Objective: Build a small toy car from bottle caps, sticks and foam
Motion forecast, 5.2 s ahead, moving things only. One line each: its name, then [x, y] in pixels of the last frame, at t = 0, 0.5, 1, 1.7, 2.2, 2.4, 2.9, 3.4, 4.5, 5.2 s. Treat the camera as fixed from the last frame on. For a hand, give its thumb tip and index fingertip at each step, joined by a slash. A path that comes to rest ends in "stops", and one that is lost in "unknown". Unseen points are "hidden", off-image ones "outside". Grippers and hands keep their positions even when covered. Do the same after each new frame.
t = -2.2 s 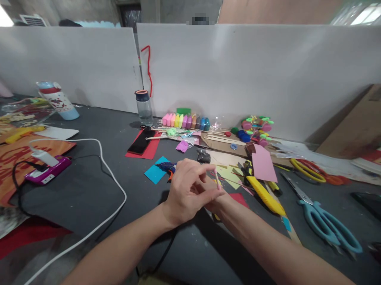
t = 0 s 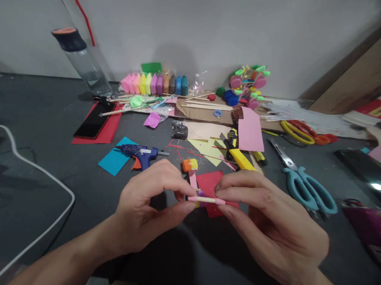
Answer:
short wooden stick with pink ends: [206, 199] [205, 193] [196, 171] [195, 170] [194, 169] [195, 169] [194, 169] [194, 169] [238, 156] [198, 167]
left hand: [192, 203]/[199, 198] [191, 190]/[193, 195] [188, 172]/[189, 176] [186, 168]/[188, 173] [186, 168]/[187, 173] [186, 168]/[187, 173] [186, 169]/[187, 173] [186, 169]/[186, 174] [156, 157]/[164, 156] [185, 168]/[185, 151]
right hand: [218, 202]/[214, 199] [217, 198]/[214, 193] [205, 169]/[203, 171] [203, 167]/[201, 169] [201, 167]/[200, 170] [201, 167]/[200, 170] [201, 168]/[200, 170] [201, 168]/[200, 171] [251, 153]/[245, 151] [204, 176]/[204, 163]

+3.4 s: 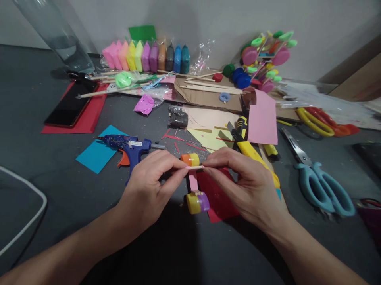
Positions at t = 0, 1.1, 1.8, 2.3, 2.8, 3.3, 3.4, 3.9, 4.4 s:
short wooden stick with pink ends: [195, 167] [257, 154] [200, 166] [197, 163] [194, 160] [195, 162] [195, 164] [189, 161] [190, 157]
toy car body with bottle cap wheels: [193, 183] [193, 183] [193, 183] [193, 183] [193, 183] [193, 183] [193, 183] [191, 180] [189, 175]
left hand: [185, 166]/[185, 174] [141, 158]/[153, 154] [185, 168]/[185, 145] unknown
right hand: [205, 167]/[203, 170] [283, 151]/[268, 146] [208, 178]/[208, 160] unknown

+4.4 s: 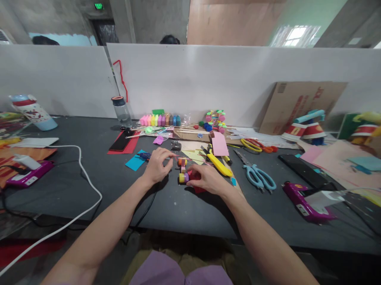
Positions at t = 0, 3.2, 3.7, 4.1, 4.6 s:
toy car body with bottle cap wheels: [183, 170] [184, 161] [185, 160] [188, 158] [189, 156]
left hand: [176, 161]/[176, 153] [185, 126]/[195, 118] [178, 156]/[180, 151] [176, 153]/[178, 147] unknown
right hand: [187, 179]/[187, 172] [194, 166]/[189, 164] [192, 165]/[194, 161] [199, 161]/[200, 155] [202, 158]/[202, 153]

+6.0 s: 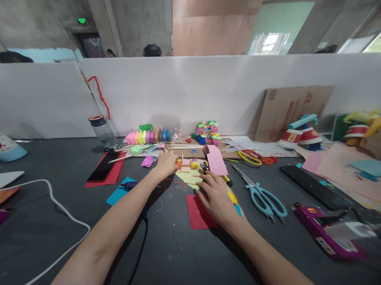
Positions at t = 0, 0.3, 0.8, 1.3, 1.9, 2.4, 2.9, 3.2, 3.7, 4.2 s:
short wooden stick with pink ends: [182, 161] [173, 154] [163, 174] [157, 173] [155, 171] [146, 167] [149, 167] stops
toy car body with bottle cap wheels: [186, 164] [180, 157] [173, 176] [168, 174] [166, 171] [159, 164] [162, 164] stops
small red foam square: [200, 213] [200, 213] [198, 212] [194, 216] [189, 213] [177, 179] [175, 192] [184, 210] [181, 188] [172, 184]
left hand: [179, 163]/[178, 156] [171, 162]/[169, 156] [160, 181]/[163, 175] [156, 182]/[157, 174] [155, 180]/[155, 171] [153, 171]/[149, 166] [155, 173]/[152, 167] stops
right hand: [198, 188]/[195, 186] [204, 194]/[201, 193] [198, 204]/[200, 198] [194, 206]/[195, 198] [191, 193]/[193, 188] [187, 181]/[188, 185] [180, 203]/[180, 205] [202, 225]/[195, 226] [192, 200]/[187, 200] [176, 197]/[174, 192]

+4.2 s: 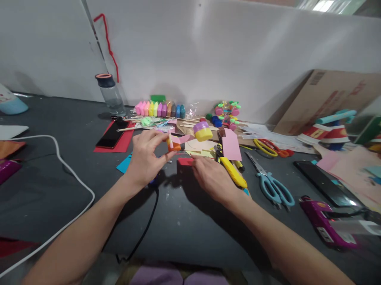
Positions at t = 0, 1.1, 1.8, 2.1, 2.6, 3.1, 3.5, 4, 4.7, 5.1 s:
short wooden stick with pink ends: [171, 140] [198, 174] [197, 170] stops
toy car body with bottle cap wheels: [186, 138] [203, 178] [200, 175] stops
small red foam square: [186, 162] [201, 187] stops
yellow utility knife: [233, 172] [233, 172] [233, 172] [233, 172] [233, 172] [232, 164] [260, 156] [256, 160] [264, 168] [264, 168]
pink paper sheet: [231, 145] [231, 145] [231, 145] [231, 145] [231, 145] [231, 145] [231, 145] [231, 145] [248, 148] [265, 155]
left hand: [175, 147]/[171, 139] [190, 179]/[192, 172] [188, 178]/[189, 170] [188, 178]/[189, 171] [190, 175]/[188, 164] [180, 157]/[181, 155] [179, 157]/[181, 156] [179, 157]/[181, 156] [174, 154]/[181, 154] [171, 147]/[175, 146]
right hand: [188, 174]/[186, 169] [222, 204]/[218, 205] [215, 181]/[212, 168] [211, 179]/[208, 172] [219, 174]/[216, 165] [226, 173]/[232, 170] [250, 165]/[256, 163] [244, 162]/[249, 158] [251, 151]/[254, 149] [269, 148]/[273, 152]

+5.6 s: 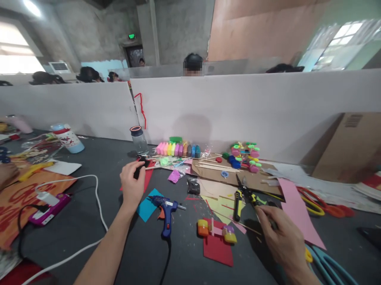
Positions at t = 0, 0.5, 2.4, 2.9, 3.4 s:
left hand: [151, 168]/[147, 162] [179, 176]/[176, 170] [189, 147]/[186, 142] [171, 146]/[168, 142] unknown
right hand: [258, 211]/[257, 211] [258, 214]/[257, 215] [258, 217]/[254, 219] [255, 217]/[251, 220] [244, 217]/[246, 216]

